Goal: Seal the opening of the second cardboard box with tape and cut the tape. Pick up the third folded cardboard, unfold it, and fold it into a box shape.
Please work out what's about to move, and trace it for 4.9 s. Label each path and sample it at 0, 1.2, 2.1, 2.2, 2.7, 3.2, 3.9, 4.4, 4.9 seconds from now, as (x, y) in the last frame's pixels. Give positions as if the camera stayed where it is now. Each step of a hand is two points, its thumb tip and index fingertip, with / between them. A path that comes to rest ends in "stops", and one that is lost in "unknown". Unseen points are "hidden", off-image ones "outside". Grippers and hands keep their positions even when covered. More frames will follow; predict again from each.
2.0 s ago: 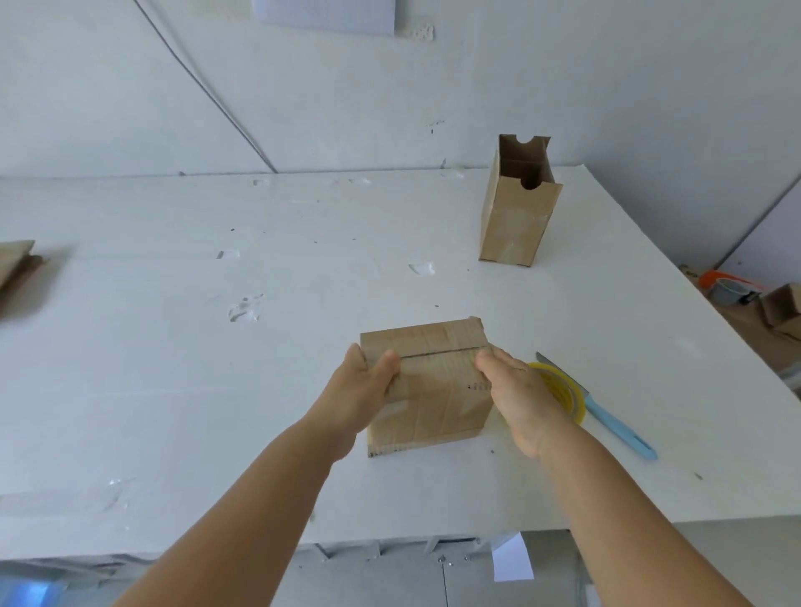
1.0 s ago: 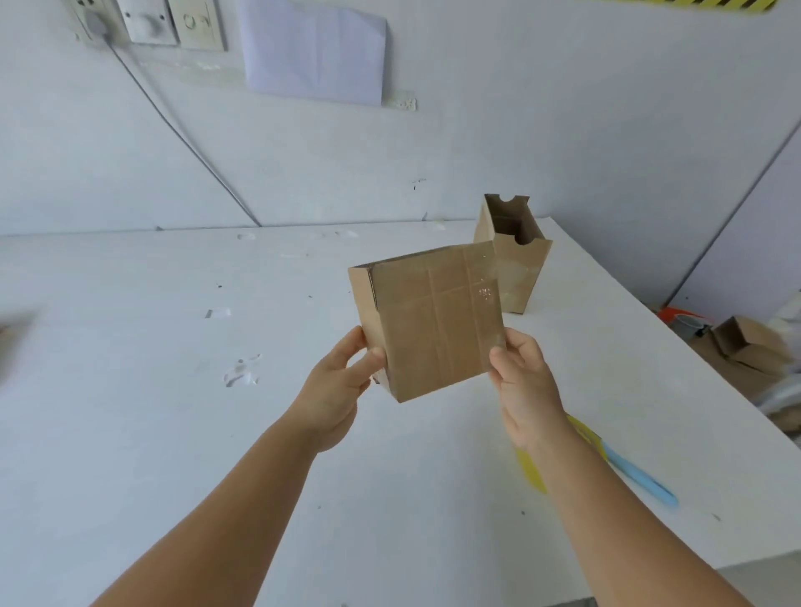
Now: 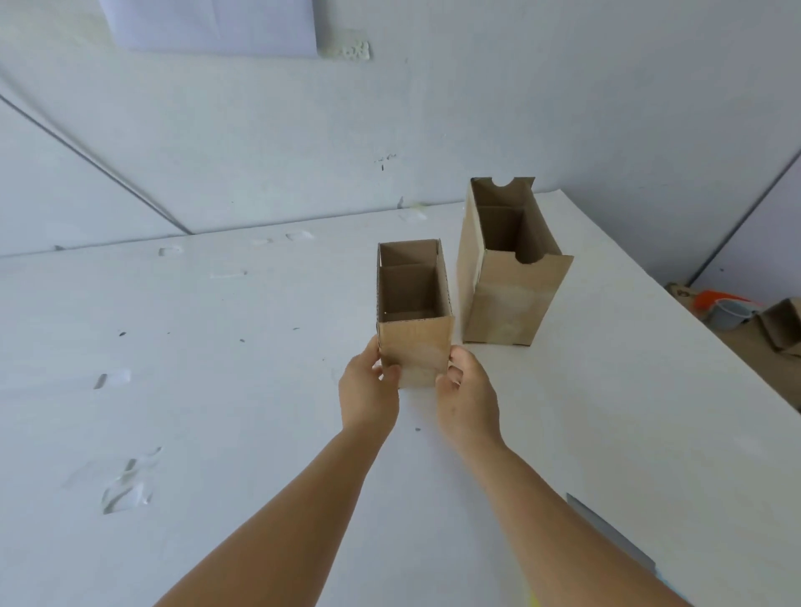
small cardboard box: (414, 315) (434, 270) stops
left hand: (386, 364)/(398, 344) (334, 427)/(320, 376) unknown
right hand: (446, 373)/(442, 345) (361, 429)/(375, 374) outside outside outside outside outside outside outside

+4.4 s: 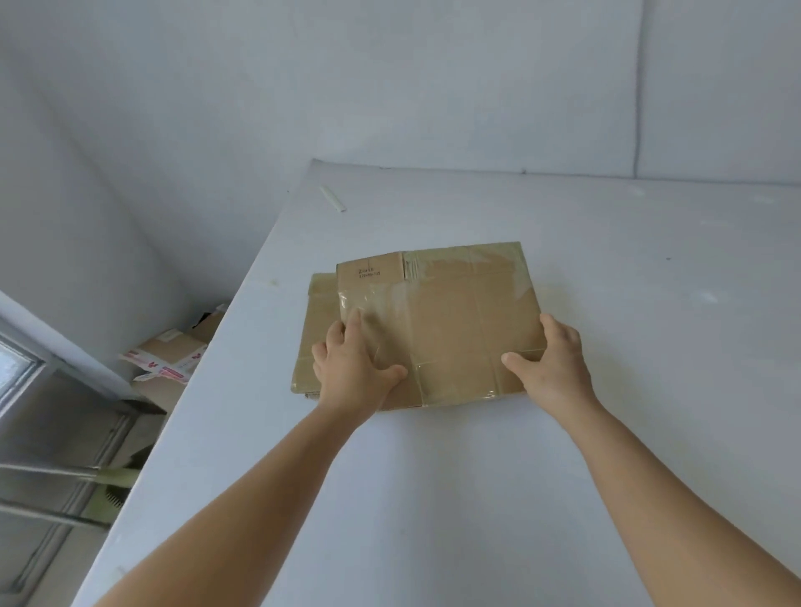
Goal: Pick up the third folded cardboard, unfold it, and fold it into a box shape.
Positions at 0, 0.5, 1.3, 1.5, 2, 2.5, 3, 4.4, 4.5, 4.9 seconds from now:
wide cardboard box with old tape marks: (438, 325) (597, 365) outside outside outside outside outside outside outside outside
left hand: (402, 365)/(355, 305) (584, 420)/(524, 323) outside outside outside outside outside outside outside outside
right hand: (507, 351)/(545, 311) (723, 433)/(788, 385) outside outside outside outside outside outside outside outside

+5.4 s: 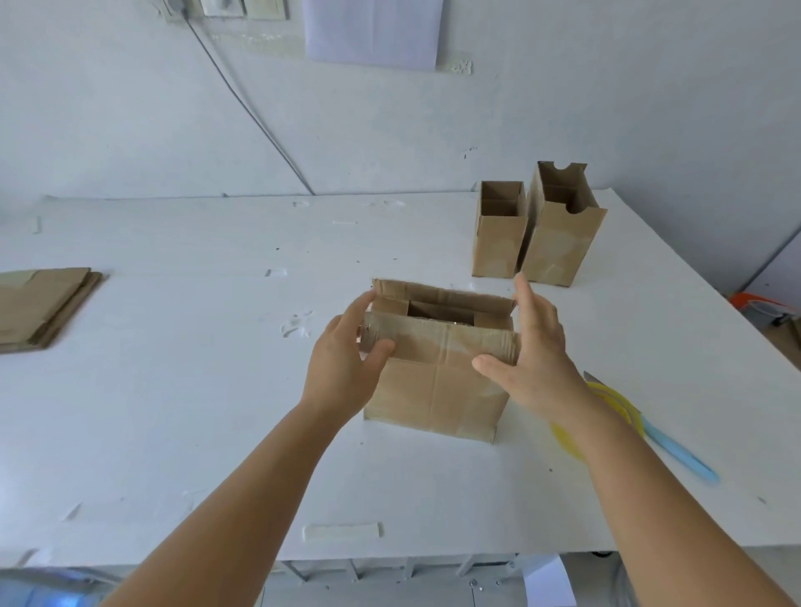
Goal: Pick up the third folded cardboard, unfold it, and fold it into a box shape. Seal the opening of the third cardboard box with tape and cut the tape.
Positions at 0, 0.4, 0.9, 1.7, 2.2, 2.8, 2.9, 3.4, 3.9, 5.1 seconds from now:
wide cardboard box with old tape marks: (438, 363) (449, 368) (446, 368) (453, 373) (450, 374) (443, 368) stops
yellow tape roll: (603, 419) (603, 419) (603, 419) (599, 417) (590, 313) (448, 286) (443, 285) (433, 275) (430, 272) (447, 272)
left hand: (389, 337)/(373, 286) (404, 338)/(409, 309) (474, 359)/(477, 314) (475, 361)/(481, 314) (475, 357)/(476, 310) (452, 311)/(444, 296) (447, 308)/(441, 299) (426, 298)/(397, 268) (435, 296)/(409, 266) (367, 271)/(379, 273)
right hand: (475, 354)/(514, 275) (483, 339)/(485, 322) (520, 356)/(529, 316) (600, 427)/(594, 426) (602, 320)/(601, 302) (450, 275)/(442, 262) (451, 286)/(438, 266) (440, 295)/(436, 265) (447, 285)/(438, 261) (444, 296)/(440, 276)

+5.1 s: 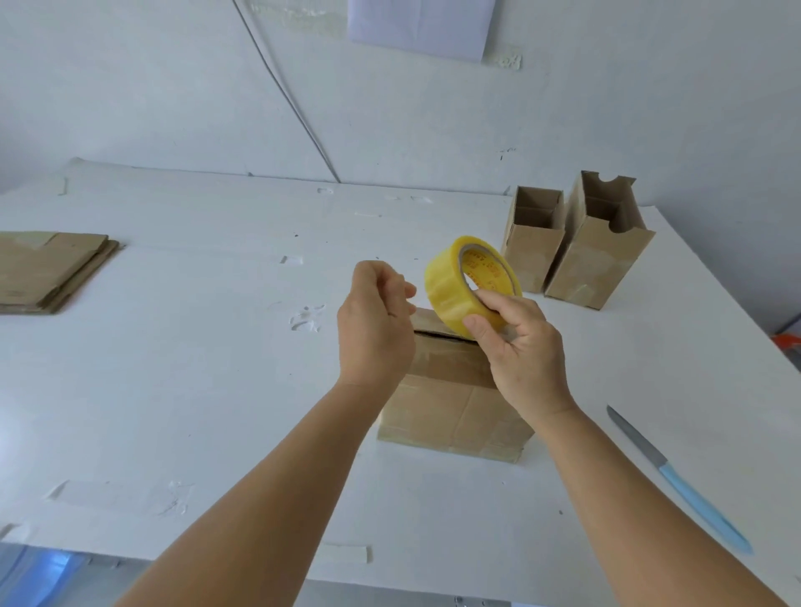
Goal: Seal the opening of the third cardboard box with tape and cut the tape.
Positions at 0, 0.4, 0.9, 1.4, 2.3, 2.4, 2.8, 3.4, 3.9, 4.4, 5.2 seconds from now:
wide cardboard box with old tape marks: (453, 388) (453, 388) (453, 388) (453, 388) (453, 388) (453, 388) (453, 388) (453, 388) (453, 388) (448, 390) (470, 383)
yellow tape roll: (473, 287) (482, 278) (482, 279) (481, 290) (467, 299) (458, 304) (479, 301) (460, 304) (459, 305) (455, 304) (614, 350)
left hand: (385, 277)/(398, 281) (417, 304)/(446, 327) (445, 309)/(451, 322) (418, 314)/(423, 322) (391, 306)/(393, 310) (401, 297)/(387, 312) (357, 303)/(350, 318) (355, 328)/(343, 337) (373, 355)/(367, 354) (454, 379)/(404, 284) (457, 375)/(424, 292)
right hand: (467, 313)/(465, 290) (469, 321)/(472, 294) (463, 324)/(463, 302) (493, 304)/(524, 255) (476, 313)/(506, 260) (461, 325)/(492, 271) (498, 296)/(511, 272) (477, 302)/(494, 269) (475, 302)/(488, 269) (468, 302)/(480, 284) (575, 305)/(570, 297)

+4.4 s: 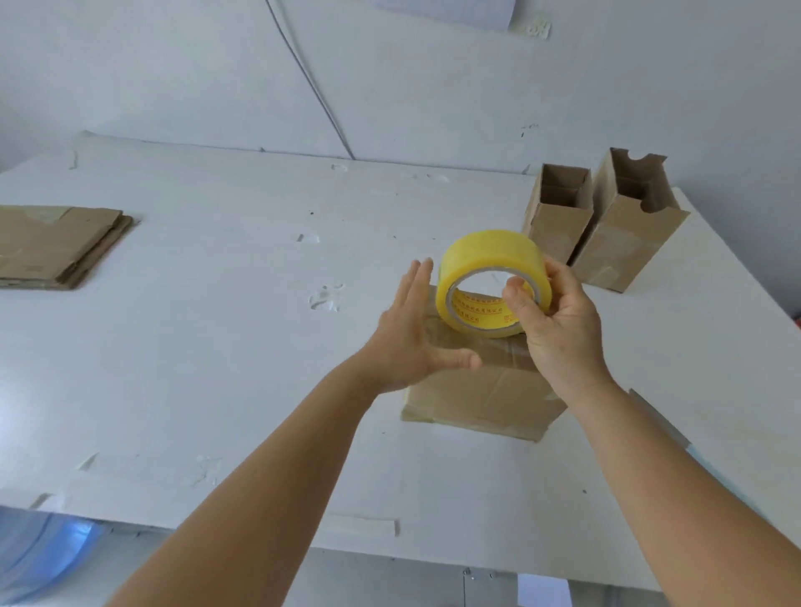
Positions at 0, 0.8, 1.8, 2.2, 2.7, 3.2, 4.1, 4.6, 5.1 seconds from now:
yellow tape roll: (493, 283) (659, 332) (635, 376) (639, 372) (639, 373) (638, 412) (604, 384) stops
knife with blue handle: (691, 449) (691, 449) (691, 449) (691, 449) (691, 449) (691, 449) (691, 449) (689, 437) (695, 425)
left hand: (490, 359)/(437, 262) (497, 354)/(455, 271) (518, 352)/(492, 291) (609, 390)/(588, 309) (604, 385)/(602, 314) (610, 339)/(591, 326) (584, 359)/(596, 346) (588, 356)/(601, 348) (597, 359)/(610, 347)
right hand: (507, 280)/(519, 263) (620, 285)/(613, 277) (587, 334)/(583, 326) (586, 335)/(581, 323) (647, 344)/(629, 334) (606, 371)/(596, 371) (655, 381)/(644, 369) (696, 446)/(680, 440) (675, 413)/(675, 431)

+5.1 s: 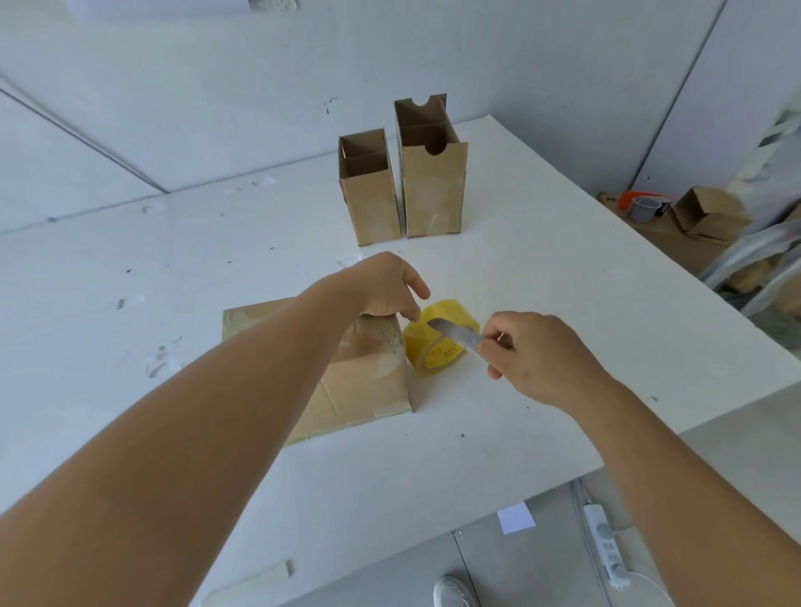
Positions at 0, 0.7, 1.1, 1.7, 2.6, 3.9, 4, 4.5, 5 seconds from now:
yellow tape roll: (441, 334) (441, 334) (441, 334) (441, 334) (465, 309) (504, 295) (498, 307) (487, 322) (487, 322)
knife with blue handle: (488, 347) (457, 337) (469, 360) (516, 358) stops
left hand: (418, 315)/(429, 297) (421, 315)/(432, 290) (421, 313)/(427, 289) (423, 314)/(431, 288) (418, 312)/(423, 275) (420, 311)/(429, 270) (421, 312)/(429, 269) (398, 294)/(430, 269) (411, 274)/(420, 226)
right hand: (484, 338)/(490, 354) (454, 320)/(467, 328) (471, 349)/(471, 361) (490, 360)/(494, 341) (477, 294)/(473, 295) (481, 317)/(471, 307) (479, 329)/(467, 320) (418, 294)/(410, 324) (403, 325)/(416, 319)

